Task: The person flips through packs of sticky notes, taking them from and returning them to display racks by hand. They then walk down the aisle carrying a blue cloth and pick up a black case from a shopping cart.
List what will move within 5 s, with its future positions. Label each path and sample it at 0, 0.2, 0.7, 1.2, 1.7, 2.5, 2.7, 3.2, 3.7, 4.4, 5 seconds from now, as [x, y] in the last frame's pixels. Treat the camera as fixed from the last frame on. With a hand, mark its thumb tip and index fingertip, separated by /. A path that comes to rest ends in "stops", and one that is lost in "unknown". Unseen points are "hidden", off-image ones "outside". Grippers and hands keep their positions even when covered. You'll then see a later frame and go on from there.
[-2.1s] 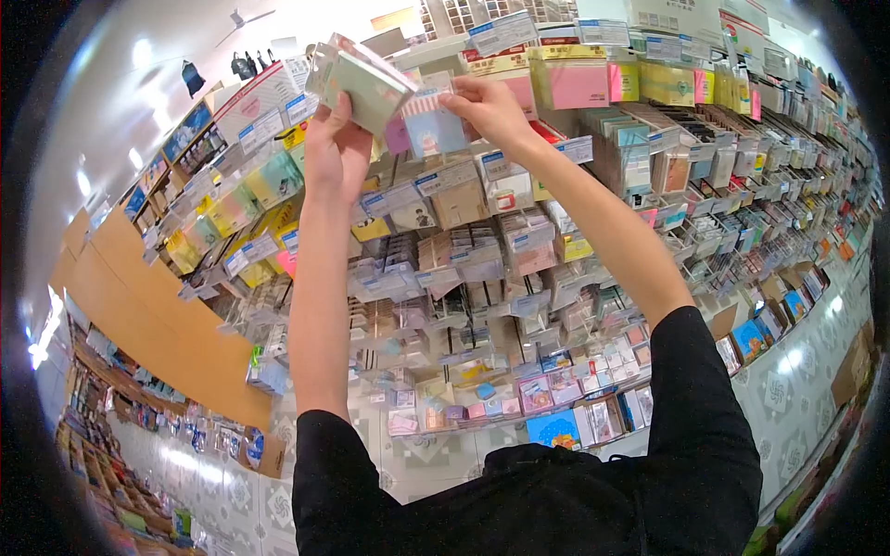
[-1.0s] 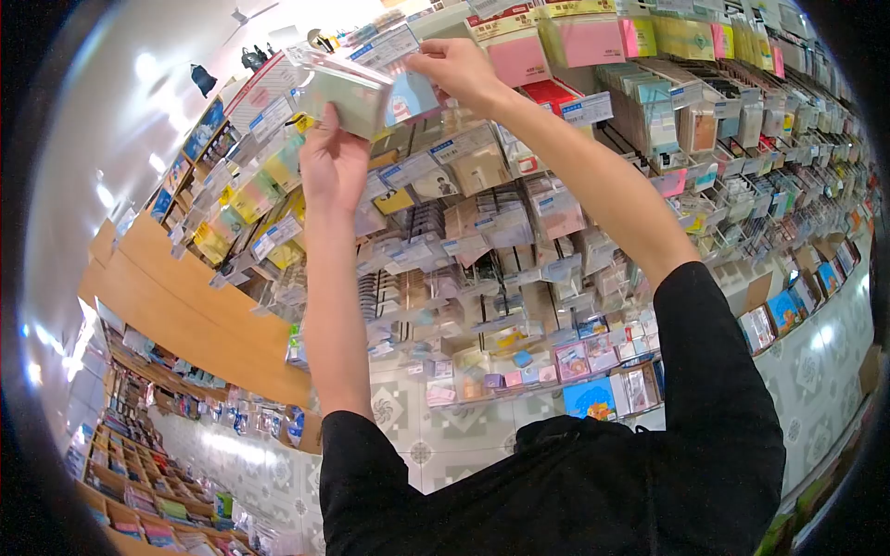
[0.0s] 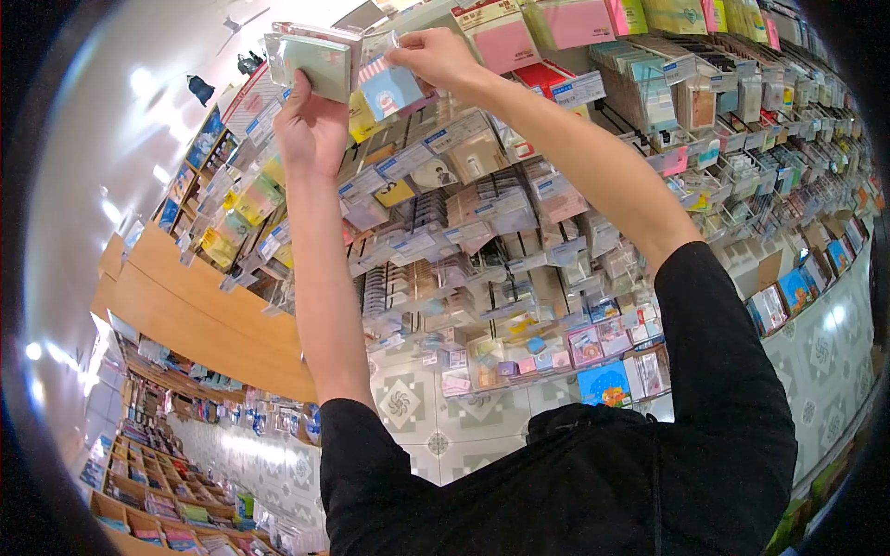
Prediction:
pink sticky note pack: hidden hidden hidden [415, 63] [390, 72] [338, 127] [338, 127] [338, 127] [338, 127] hidden hidden
pale green sticky note pack: [313, 64] [314, 67] [331, 60] [315, 61] [313, 68] [333, 73] [337, 74] [398, 79] [397, 73] [381, 94] hidden
left hand: [292, 75]/[306, 52] [293, 79]/[306, 56] [311, 64]/[318, 48] [293, 65]/[310, 46] [290, 71]/[307, 52] [303, 70]/[321, 50] [295, 69]/[313, 46] [280, 77]/[312, 55] [282, 74]/[308, 55] [425, 269]/[431, 252] [549, 555]/[549, 554]
right hand: [391, 56]/[395, 55] [394, 58]/[400, 60] [362, 29]/[359, 41] [442, 49]/[438, 56] [414, 63]/[412, 70] [352, 51]/[360, 51] [370, 62]/[370, 55] [436, 71]/[435, 70] [428, 69]/[433, 68] [479, 137]/[480, 131] [619, 413]/[620, 415]

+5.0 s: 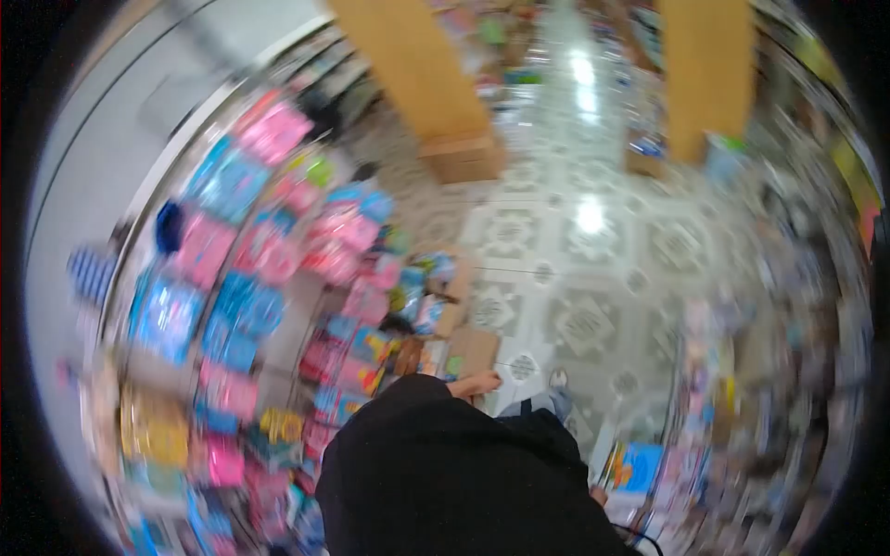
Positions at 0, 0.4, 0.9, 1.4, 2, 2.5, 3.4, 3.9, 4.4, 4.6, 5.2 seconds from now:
blue cloth: [170, 227] [170, 227] [170, 227] [157, 233] [433, 486] outside outside outside outside outside outside
left hand: [498, 385]/[500, 383] [488, 352]/[489, 349] [179, 226]/[156, 233] [132, 233]/[119, 220] [454, 474]/[443, 473] outside outside outside outside unknown
right hand: [605, 484]/[603, 483] [597, 411]/[592, 413] [528, 313]/[530, 315] [502, 294]/[504, 298] [450, 390]/[453, 389] [433, 555]/outside outside outside outside outside outside

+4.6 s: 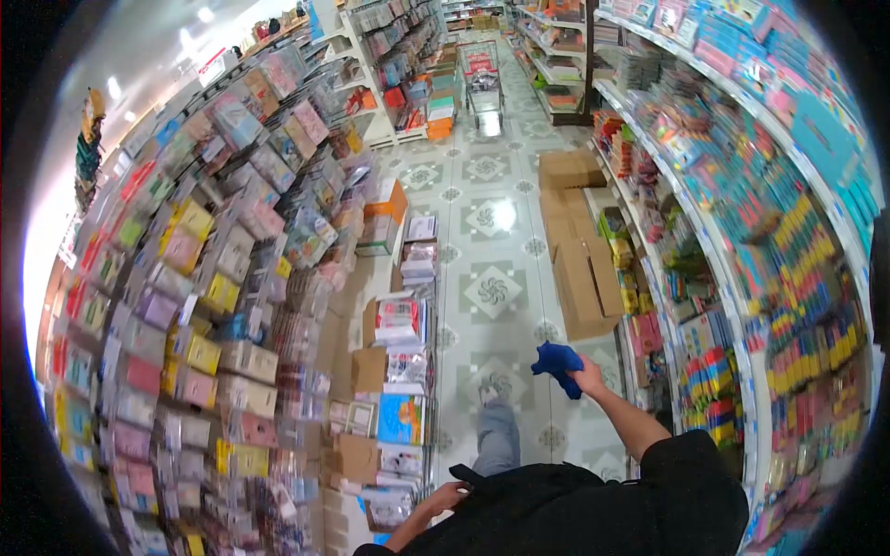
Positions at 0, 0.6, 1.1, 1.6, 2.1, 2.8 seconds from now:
blue cloth: [559, 366] [587, 322] [527, 150] [546, 136] [535, 108] [486, 57]
left hand: [468, 492]/[470, 485] [470, 285]/[471, 291] [481, 187]/[482, 193] [472, 137]/[471, 139] [471, 93]/[472, 92] [448, 63]/[447, 62]
right hand: [568, 374]/[574, 360] [592, 333]/[592, 332] [532, 153]/[536, 152] [550, 135]/[555, 136] [539, 105]/[542, 109] [491, 56]/[490, 55]

